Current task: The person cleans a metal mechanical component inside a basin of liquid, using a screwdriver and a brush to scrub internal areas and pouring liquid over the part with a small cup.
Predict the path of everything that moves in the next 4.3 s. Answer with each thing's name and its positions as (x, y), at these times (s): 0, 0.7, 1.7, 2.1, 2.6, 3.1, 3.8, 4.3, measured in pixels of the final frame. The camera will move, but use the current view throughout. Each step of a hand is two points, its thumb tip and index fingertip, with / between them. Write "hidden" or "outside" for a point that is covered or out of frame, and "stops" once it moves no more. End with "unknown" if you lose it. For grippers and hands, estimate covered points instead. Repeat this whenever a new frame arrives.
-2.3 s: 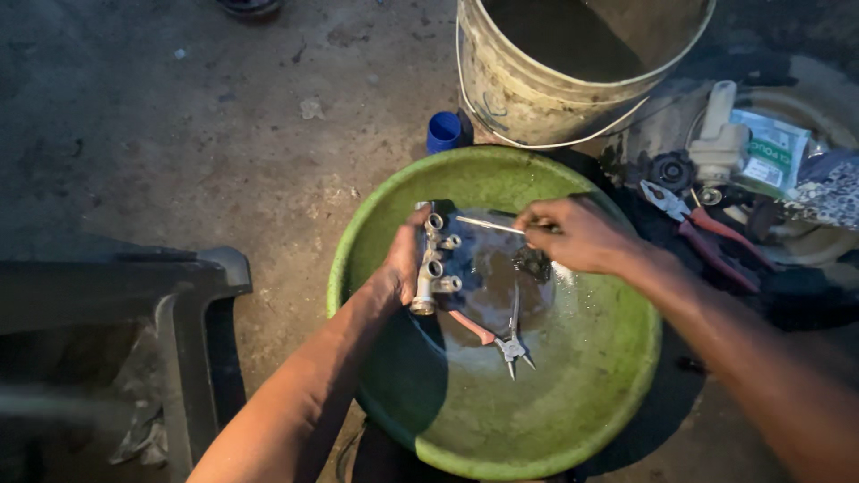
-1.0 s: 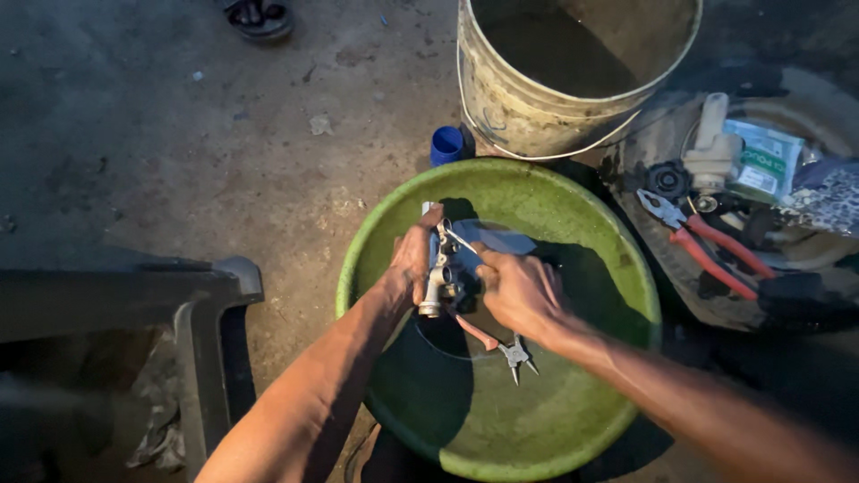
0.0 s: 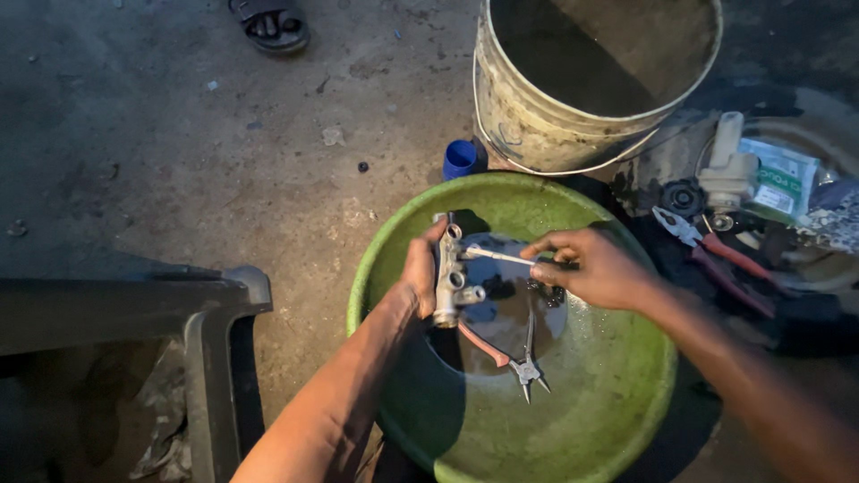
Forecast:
silver metal brake master cylinder: (450, 272) (449, 258) (459, 253) (442, 235) (464, 254) (460, 265) (456, 275) (463, 289)
green-handled screwdriver: (530, 263) (513, 285) (533, 266) (509, 264) (519, 226) (520, 207) (533, 304) (533, 304)
dark scouring pad: (548, 290) (548, 290) (548, 290) (548, 290) (548, 290) (548, 290) (525, 283) (511, 251)
left hand: (443, 216)/(456, 241) (436, 204)/(446, 236) (449, 191)/(463, 220) (417, 182)/(414, 207) (434, 200)/(458, 223) (443, 208)/(461, 232) (450, 219)/(478, 253) (479, 227)/(499, 254)
right hand: (532, 271)/(523, 251) (510, 293)/(500, 280) (535, 273)/(530, 267) (505, 272)/(504, 262) (506, 228)/(501, 213) (536, 228)/(512, 206) (527, 295)/(515, 269) (495, 260)/(494, 240)

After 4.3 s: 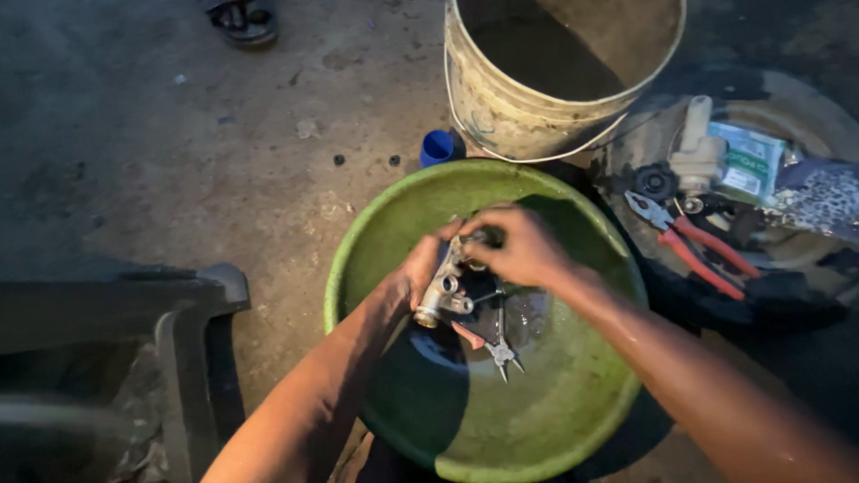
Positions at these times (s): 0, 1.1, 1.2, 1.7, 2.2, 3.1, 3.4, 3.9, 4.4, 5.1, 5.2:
silver metal brake master cylinder: (442, 279) (451, 275) (458, 268) (438, 277) (430, 282) (424, 269) (426, 272) (440, 278) (442, 278) stops
dark scouring pad: (485, 239) (489, 223) (488, 214) (485, 252) (483, 252) (499, 242) (501, 251) (473, 241) (474, 241) (483, 241) (476, 246)
left hand: (456, 216)/(477, 243) (471, 218)/(481, 223) (458, 198)/(465, 218) (473, 232)/(478, 252) (468, 256)/(483, 240) (430, 211)/(452, 236) (439, 210)/(448, 242) (457, 220)/(484, 233) (465, 223)/(488, 232) (458, 232)/(475, 242) (459, 232)/(475, 242)
right hand: (472, 249)/(470, 229) (466, 226)/(472, 207) (462, 214)/(469, 207) (486, 250)/(481, 245) (479, 246)/(479, 241) (512, 244)/(509, 226) (511, 263)/(504, 242) (465, 252)/(459, 228) (466, 248)/(465, 227) stops

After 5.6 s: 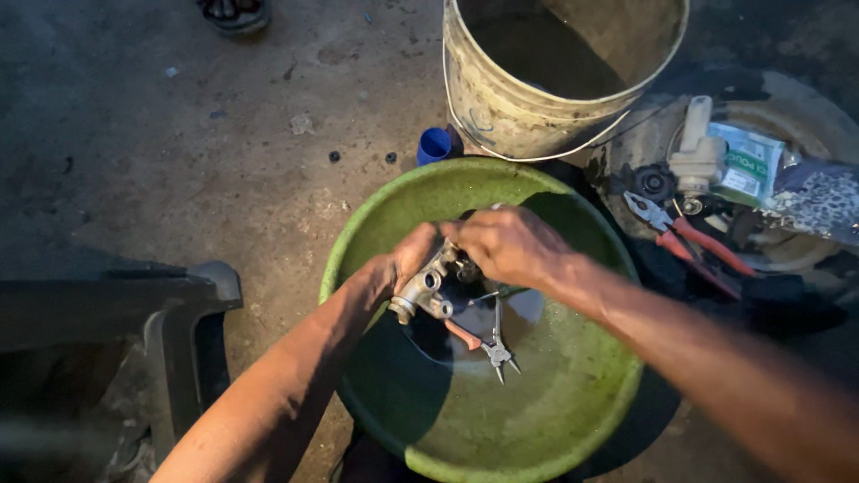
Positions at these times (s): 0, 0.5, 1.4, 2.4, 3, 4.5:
silver metal brake master cylinder: (428, 275) (421, 279) (431, 240) (431, 258) (430, 264) (447, 260)
green-handled screwdriver: (498, 293) (498, 293) (498, 293) (498, 293) (498, 293) (478, 215)
dark scouring pad: (466, 250) (486, 259) (519, 274) (461, 271) (490, 258) hidden
left hand: (456, 236)/(470, 246) (445, 234)/(464, 238) (439, 192)/(436, 212) (421, 196)/(446, 203) (452, 209)/(472, 232) (418, 217)/(457, 220)
right hand: (464, 246)/(449, 228) (454, 240)/(445, 222) (493, 224)/(511, 240) (442, 276)/(437, 269) (506, 248)/(476, 246) (473, 215)/(495, 180)

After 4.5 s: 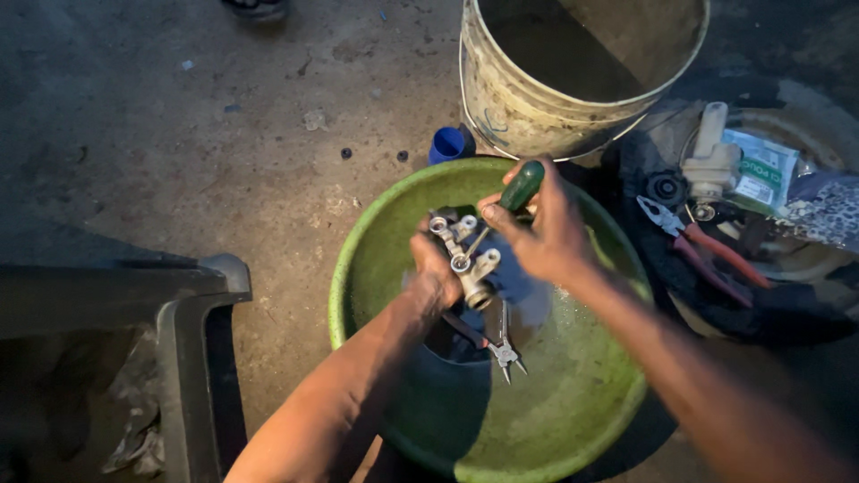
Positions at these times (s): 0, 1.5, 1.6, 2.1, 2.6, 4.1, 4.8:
silver metal brake master cylinder: (459, 258) (471, 242) (476, 246) (475, 257) (476, 259) (468, 247) (470, 263)
green-handled screwdriver: (499, 212) (534, 195) (516, 199) (511, 215) (528, 211) (532, 212) (533, 246)
left hand: (432, 213)/(470, 218) (436, 187)/(477, 186) (449, 190)/(492, 198) (440, 198)/(475, 208) (448, 196)/(481, 203) (434, 186)/(432, 219) (453, 200)/(460, 229)
right hand: (489, 213)/(514, 179) (521, 156)/(521, 201) (501, 168)/(505, 201) (488, 191)/(493, 210) (498, 191)/(504, 207) (499, 186)/(497, 200) (503, 220)/(510, 236)

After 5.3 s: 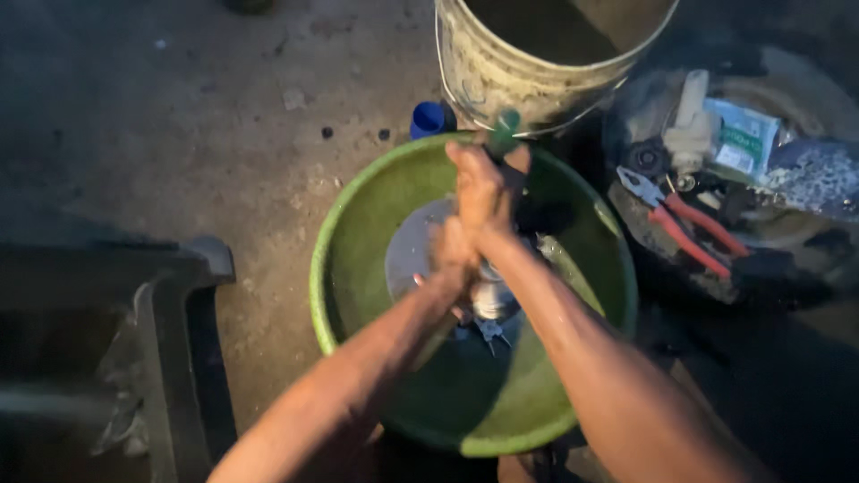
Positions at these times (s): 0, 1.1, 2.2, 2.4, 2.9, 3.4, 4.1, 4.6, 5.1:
silver metal brake master cylinder: (486, 278) (471, 264) (475, 250) (454, 252) (466, 259) (448, 255) (448, 256) (460, 261) (469, 303)
green-handled screwdriver: (497, 161) (505, 160) (508, 128) (508, 162) (512, 136) (520, 156) (521, 158) (505, 152) (588, 243)
left hand: (436, 182)/(446, 213) (459, 200)/(480, 222) (466, 197)/(478, 211) (459, 190)/(471, 206) (476, 198)/(484, 216) (451, 183)/(464, 207) (448, 191)/(468, 202) (486, 207)/(495, 225) (468, 235)/(489, 267)
right hand: (489, 149)/(480, 149) (484, 151)/(495, 152) (480, 138)/(474, 139) (472, 145)/(482, 148) (460, 129)/(476, 145) (463, 138)/(478, 152) (445, 163)/(436, 149) (444, 154)/(447, 154) (559, 224)/(560, 228)

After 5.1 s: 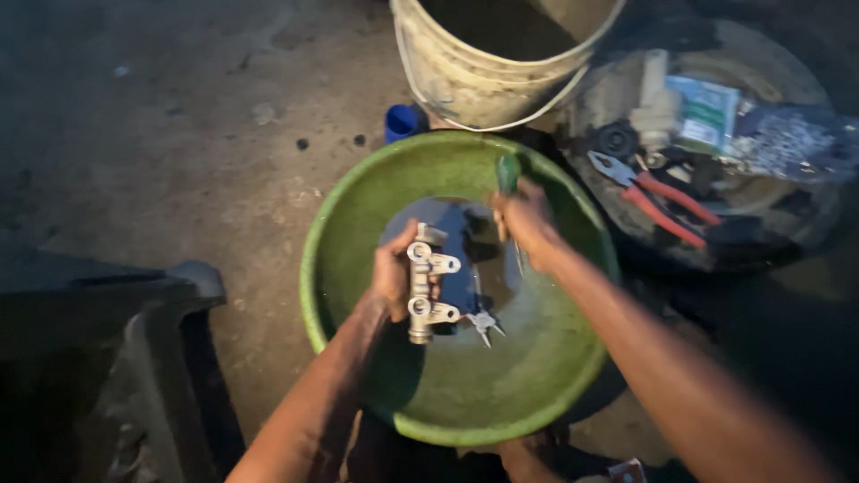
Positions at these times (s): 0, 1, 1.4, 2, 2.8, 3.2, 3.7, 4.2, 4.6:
silver metal brake master cylinder: (421, 283) (391, 261) (412, 264) (403, 266) (399, 262) (398, 261) (394, 244) (386, 235) (398, 240)
green-handled screwdriver: (511, 211) (432, 282) stops
dark scouring pad: (484, 201) (462, 222) (432, 222) (425, 228) (426, 235) (424, 235) (422, 242) (422, 240) (415, 247)
left hand: (410, 219)/(436, 246) (372, 198)/(394, 225) (399, 200)/(425, 227) (395, 196)/(412, 223) (414, 189)/(422, 214) (414, 189)/(412, 204) (396, 183)/(417, 198) (368, 169)/(373, 204) (387, 173)/(390, 204)
right hand: (496, 195)/(499, 199) (456, 236)/(452, 221) (422, 240)/(417, 218) (411, 226)/(411, 218) (433, 227)/(424, 222) (430, 213)/(435, 209) (427, 237)/(415, 225) (403, 238)/(403, 230) (408, 246)/(405, 243)

